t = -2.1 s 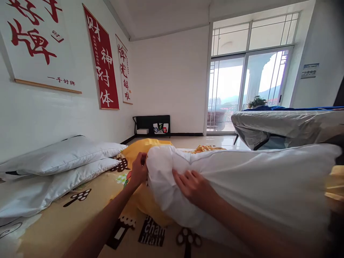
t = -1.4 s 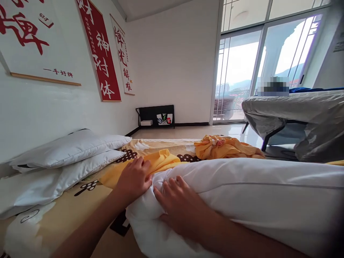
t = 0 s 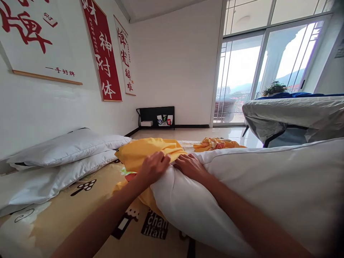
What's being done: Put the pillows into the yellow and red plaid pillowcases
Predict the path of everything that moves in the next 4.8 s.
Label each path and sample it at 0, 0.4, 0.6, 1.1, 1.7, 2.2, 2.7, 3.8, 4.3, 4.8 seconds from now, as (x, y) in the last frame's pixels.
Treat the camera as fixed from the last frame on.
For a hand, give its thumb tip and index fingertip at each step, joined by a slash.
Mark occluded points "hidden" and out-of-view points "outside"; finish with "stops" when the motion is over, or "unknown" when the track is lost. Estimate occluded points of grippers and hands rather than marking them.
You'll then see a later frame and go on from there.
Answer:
white pillow: (247, 197) (249, 198) (243, 197) (242, 190) (245, 191) (241, 185) (240, 186) (264, 212) (271, 218) (273, 220)
yellow pillowcase with carrot print: (144, 154) (148, 163) (142, 160) (142, 162) (151, 162) (146, 160) (153, 164) (170, 188) (167, 205) (162, 209)
left hand: (166, 158)/(167, 158) (183, 172)/(186, 171) (161, 162)/(163, 155) (179, 155)/(175, 160) (204, 166)/(204, 162) (169, 162)/(171, 163) (186, 189)/(185, 190) (166, 171)/(161, 168) (138, 208)/(142, 196) (135, 182)/(139, 175)
right hand: (174, 164)/(172, 163) (173, 171)/(171, 166) (184, 170)/(178, 162) (196, 178)/(195, 162) (194, 170)/(188, 164) (194, 170)/(191, 155) (194, 167)/(190, 164) (191, 167)/(184, 155) (173, 158)/(186, 170) (171, 180)/(177, 180)

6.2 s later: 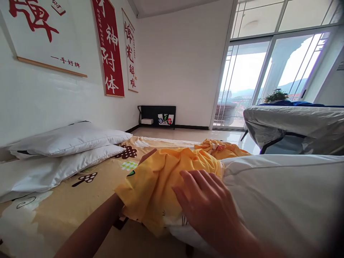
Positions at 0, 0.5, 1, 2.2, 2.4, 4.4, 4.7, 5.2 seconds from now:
yellow pillowcase with carrot print: hidden (171, 182) (163, 188) (166, 176) (167, 180) (168, 174) (171, 173) (172, 172)
right hand: (180, 178)/(181, 171) (182, 166)/(180, 168) (185, 170)/(180, 170) (157, 181)/(167, 187) (156, 183)/(165, 190) (197, 144)/(207, 152) (203, 149)/(210, 156) (202, 157)/(210, 166)

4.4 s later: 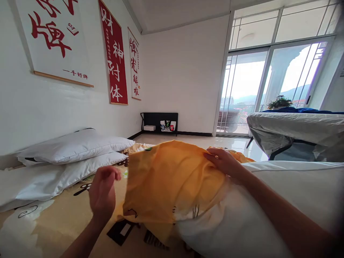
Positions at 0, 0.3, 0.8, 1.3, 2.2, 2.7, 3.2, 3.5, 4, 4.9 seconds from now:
yellow pillowcase with carrot print: (172, 183) (175, 182) (177, 182) (173, 184) (173, 189) (169, 189) (175, 192) (179, 191) (176, 206) (176, 208)
left hand: (115, 174)/(116, 176) (165, 224)/(175, 220) (157, 163)/(150, 147) (163, 168)/(159, 173) (187, 188)/(186, 190) (155, 170)/(145, 163) (153, 170)/(152, 173) (152, 179)/(156, 178) (152, 196)/(159, 186) (128, 215)/(140, 203)
right hand: (201, 152)/(212, 161) (208, 158)/(215, 165) (207, 166)/(216, 175) (202, 168)/(209, 177) (200, 170)/(205, 178) (199, 169)/(205, 177) (205, 163)/(207, 169) (203, 155)/(201, 158) (168, 179)/(174, 177) (171, 172)/(184, 169)

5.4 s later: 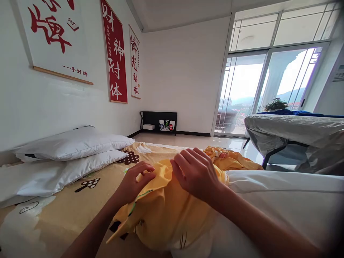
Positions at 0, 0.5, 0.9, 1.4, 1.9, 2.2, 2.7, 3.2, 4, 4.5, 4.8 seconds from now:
white pillow: (263, 211) (263, 211) (263, 211) (263, 211) (263, 211) (263, 211) (263, 211) (251, 201) (229, 202) (219, 195) (219, 196)
yellow pillowcase with carrot print: (169, 204) (166, 206) (169, 203) (170, 202) (168, 198) (170, 192) (172, 178) (166, 177) (156, 193) (151, 202) (151, 201)
left hand: (155, 173)/(156, 174) (146, 170)/(144, 170) (153, 180)/(150, 180) (162, 171)/(159, 174) unknown
right hand: (173, 164)/(178, 174) (158, 194)/(159, 184) (168, 187)/(167, 192) (163, 210)/(163, 216) (170, 180)/(174, 180) (187, 166)/(180, 156) (205, 148)/(201, 149) (217, 209)/(208, 184) (207, 167)/(203, 159) (189, 223)/(175, 201) (196, 217)/(174, 206)

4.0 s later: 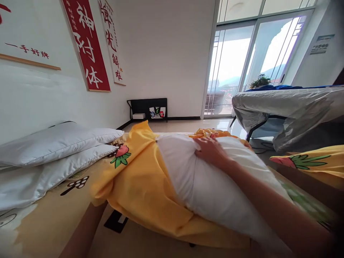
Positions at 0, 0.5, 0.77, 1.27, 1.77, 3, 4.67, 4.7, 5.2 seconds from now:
white pillow: (220, 183) (212, 179) (211, 179) (214, 181) hidden (214, 189) (211, 197) (211, 198) (229, 159)
yellow pillowcase with carrot print: (149, 184) (145, 193) (144, 192) (141, 186) (138, 193) (143, 198) (136, 204) (136, 204) (122, 131)
right hand: (198, 151)/(194, 143) (184, 207)/(168, 189) (190, 200)/(168, 193) (168, 183)/(169, 189) unknown

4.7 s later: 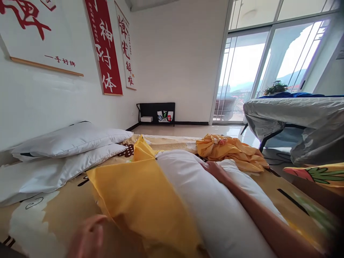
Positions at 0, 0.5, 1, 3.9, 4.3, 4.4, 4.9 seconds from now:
white pillow: (218, 201) (235, 158) (228, 181) (217, 188) (179, 194) (178, 188) (178, 188)
yellow pillowcase with carrot print: (146, 197) (136, 130) (152, 153) (179, 124) (176, 144) (178, 144) (180, 144)
left hand: (108, 221)/(105, 215) (169, 187)/(168, 178) (164, 161)/(161, 150) (173, 145)/(172, 148) (141, 167)/(143, 166) (141, 162)/(143, 161) (164, 146)/(161, 143)
right hand: (200, 159)/(205, 167) (219, 159)/(210, 157) (218, 191)/(214, 184) unknown

